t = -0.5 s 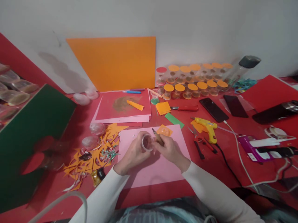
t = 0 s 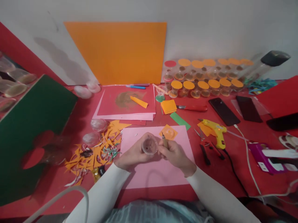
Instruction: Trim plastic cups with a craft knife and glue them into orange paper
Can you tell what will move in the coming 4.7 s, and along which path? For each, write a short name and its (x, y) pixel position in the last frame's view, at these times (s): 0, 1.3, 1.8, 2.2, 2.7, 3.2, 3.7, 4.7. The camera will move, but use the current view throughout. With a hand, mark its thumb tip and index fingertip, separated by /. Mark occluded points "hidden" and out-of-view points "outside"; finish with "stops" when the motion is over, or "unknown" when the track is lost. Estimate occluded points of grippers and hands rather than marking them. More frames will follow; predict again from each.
small clear plastic cup: (149, 146) hidden (145, 140) stops
craft knife with tan handle: (165, 142) (132, 129) (168, 135) (159, 141) (157, 140) (157, 143) stops
right hand: (157, 147)/(163, 154) (123, 137)/(123, 140) (159, 139)/(160, 141) (158, 142)/(153, 138) (159, 140)/(153, 136) (160, 142)/(153, 139) (159, 143)/(153, 139) (158, 145)/(152, 140)

